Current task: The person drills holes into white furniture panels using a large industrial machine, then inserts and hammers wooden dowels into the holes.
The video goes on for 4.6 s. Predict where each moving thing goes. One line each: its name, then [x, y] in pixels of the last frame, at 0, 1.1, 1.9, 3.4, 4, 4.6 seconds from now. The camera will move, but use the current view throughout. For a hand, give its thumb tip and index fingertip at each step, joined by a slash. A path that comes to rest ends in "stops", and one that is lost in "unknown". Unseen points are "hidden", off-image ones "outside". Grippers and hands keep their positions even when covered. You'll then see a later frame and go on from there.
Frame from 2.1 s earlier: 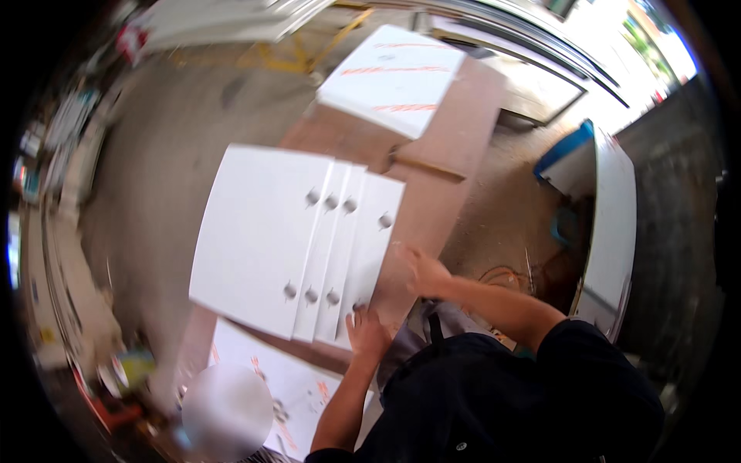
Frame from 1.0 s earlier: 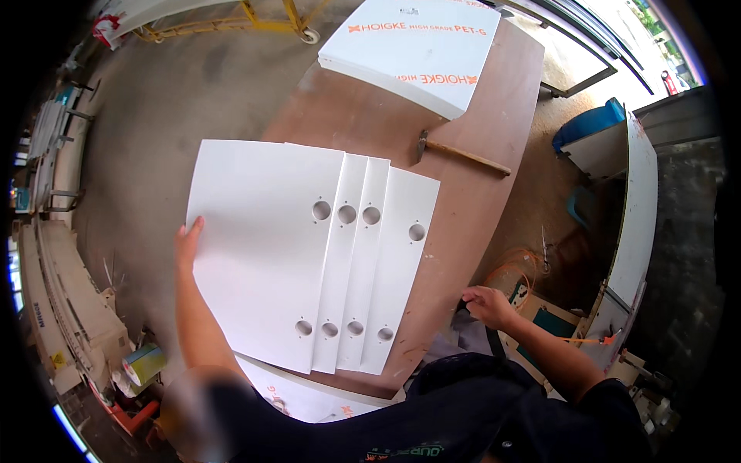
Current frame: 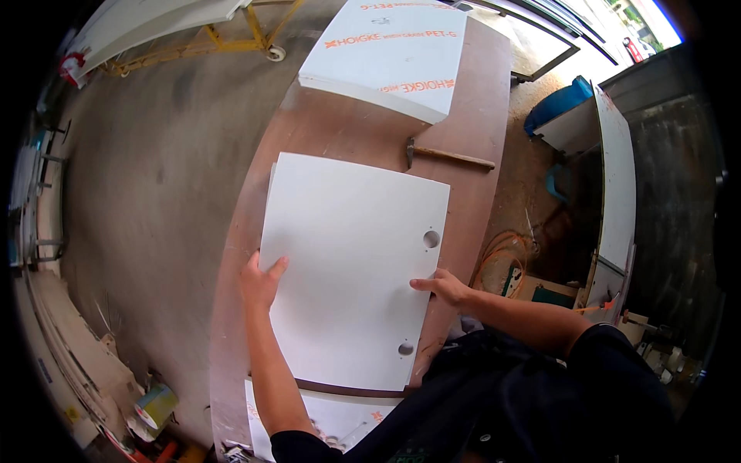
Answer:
orange air blow gun: [609, 304] [587, 298] [559, 166] [567, 137] [648, 227] [567, 424]
white panel with printed film backing: [386, 50] [386, 50] [396, 54] outside [624, 140] [577, 341]
white panel with two holes: [347, 269] [367, 263] [367, 263] [367, 263] [367, 263] hidden
left hand: [282, 258]/[273, 254] [497, 237]/[495, 208] [324, 79]/[290, 77] outside [604, 55]/[599, 62] [593, 276]/[588, 272]
right hand: [411, 283]/[408, 281] [573, 291]/[571, 294] [560, 203]/[552, 198] [557, 184]/[543, 186] [618, 221]/[611, 213] [526, 406]/[521, 408]

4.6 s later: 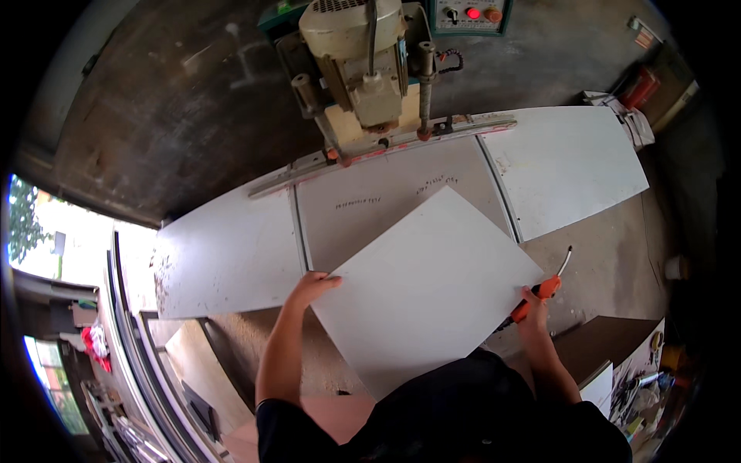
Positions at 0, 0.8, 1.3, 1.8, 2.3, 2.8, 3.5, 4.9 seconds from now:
orange air blow gun: [544, 291] [608, 243] [537, 258] [530, 229] [530, 223] [533, 220] [537, 226] [539, 242]
white panel with printed film backing: [423, 289] [439, 194] [441, 209] [439, 195] [430, 191] [428, 192] [428, 194] [441, 196]
left hand: [336, 282]/[335, 283] [378, 252]/[386, 262] [396, 297]/[372, 279] [399, 284]/[379, 272] [397, 279]/[378, 267] [400, 277]/[382, 265] [429, 269]/[416, 244] [429, 268]/[422, 233]
right hand: [522, 288]/[525, 280] [601, 240]/[592, 248] [529, 265]/[538, 274] [522, 232]/[523, 239] [521, 223]/[523, 232] [525, 220]/[525, 229] [530, 226]/[527, 234] [537, 247]/[543, 259]

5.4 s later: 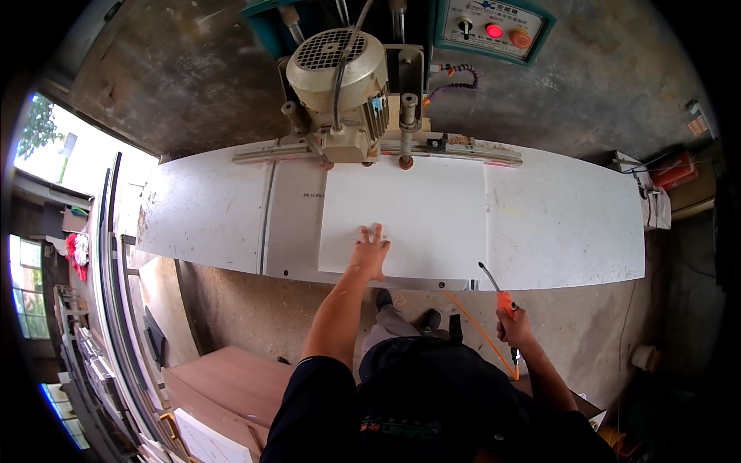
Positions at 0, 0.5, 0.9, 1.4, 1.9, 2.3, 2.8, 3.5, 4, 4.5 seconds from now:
orange air blow gun: [505, 304] [468, 337] [488, 259] [464, 246] [417, 238] [417, 237] [421, 238] [412, 314] [462, 281] [477, 305]
white panel with printed film backing: [404, 219] [408, 217] [407, 217] [378, 223] [333, 217] stops
left hand: [378, 279]/[385, 242] [347, 276]/[333, 246] [335, 282]/[324, 256] [319, 282]/[300, 262] [281, 274]/[267, 255] [280, 273]/[266, 254] [289, 273]/[273, 248] [356, 280]/[357, 244] [349, 278]/[348, 239] [347, 278]/[347, 239]
right hand: [499, 310]/[500, 320] [467, 336]/[475, 345] [481, 259]/[481, 270] [457, 249]/[454, 251] [408, 238]/[409, 247] [408, 237]/[409, 247] [412, 239]/[412, 246] [406, 316]/[400, 319] [453, 285]/[458, 287] [471, 308]/[475, 320]

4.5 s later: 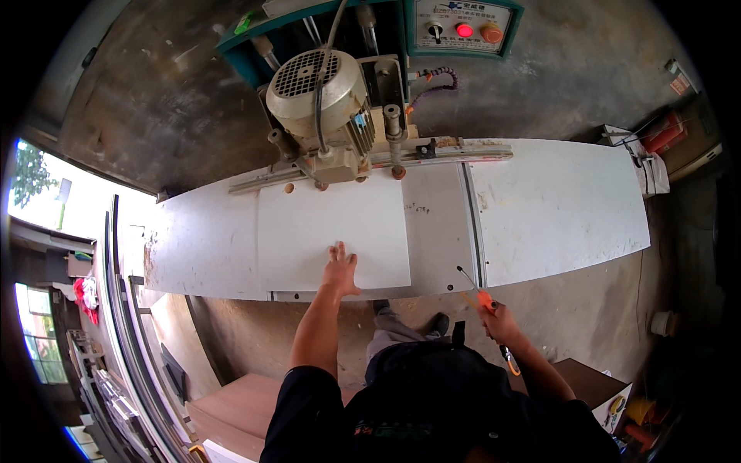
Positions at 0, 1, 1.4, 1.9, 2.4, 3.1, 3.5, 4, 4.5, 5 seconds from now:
orange air blow gun: [486, 302] [382, 271] [344, 243] [448, 246] [393, 215] [333, 445] outside [327, 402] [251, 401] [249, 422]
white panel with printed film backing: [333, 233] [338, 229] [352, 237] [336, 267] [301, 310] outside outside outside stops
white panel with printed film backing: outside outside outside outside outside outside outside outside outside [244, 462]
left hand: [356, 294]/[351, 255] [303, 280]/[283, 276] [341, 295]/[343, 296] [330, 312]/[336, 307] [311, 342]/[311, 337] outside outside outside outside outside
right hand: [481, 307]/[486, 317] [377, 274]/[390, 278] [335, 248]/[344, 256] [445, 254]/[451, 261] [387, 222]/[398, 226] [336, 450]/[345, 446] outside [334, 409]/[342, 402] [258, 408]/[262, 403] [258, 429]/[257, 427]

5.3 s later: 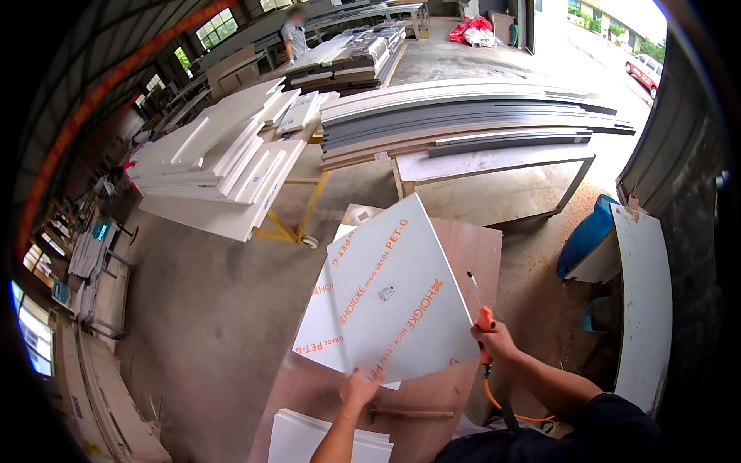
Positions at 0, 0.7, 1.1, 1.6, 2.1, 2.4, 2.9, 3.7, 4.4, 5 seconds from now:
orange air blow gun: [485, 322] [475, 393] [521, 393] [575, 432] outside outside hidden outside hidden hidden
white panel with printed film backing: [396, 295] [315, 336] [349, 356] [523, 402] [599, 451] outside outside outside hidden hidden
left hand: [385, 374]/[361, 373] [271, 334]/[276, 329] [299, 378]/[294, 353] [423, 439]/[437, 400] [568, 446]/[575, 437] outside outside outside outside outside
right hand: [472, 333]/[473, 334] [466, 407]/[470, 409] [510, 405]/[510, 410] [568, 432]/[560, 428] outside outside unknown

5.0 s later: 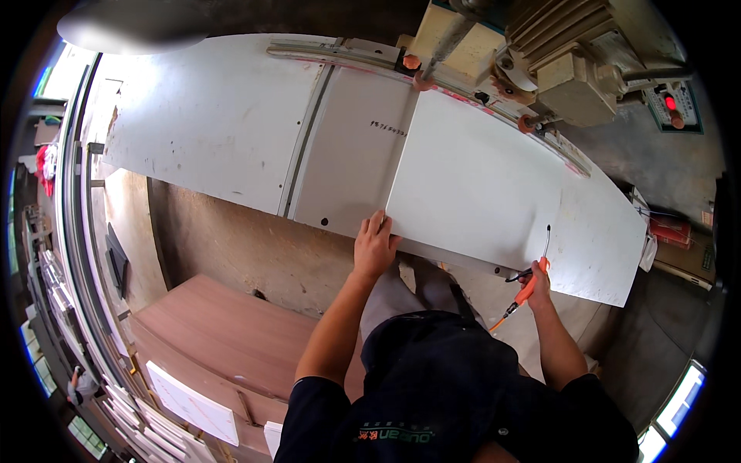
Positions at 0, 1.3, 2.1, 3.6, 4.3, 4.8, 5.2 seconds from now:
orange air blow gun: [540, 272] [526, 301] [527, 282] [493, 274] [490, 227] [442, 241] [458, 247]
white panel with printed film backing: [477, 188] [477, 185] [472, 185] [475, 187] [396, 160] [371, 146] [389, 154]
left hand: [396, 238]/[389, 220] [444, 246]/[460, 210] [434, 246]/[448, 207] [393, 234]/[381, 201] [321, 218]/[297, 183] [272, 211]/[252, 171] [282, 216]/[266, 177]
right hand: [535, 260]/[531, 268] [520, 295]/[510, 299] [523, 278]/[518, 288] [484, 272]/[485, 283] [482, 222]/[478, 223] [434, 240]/[440, 228] [451, 245]/[446, 241]

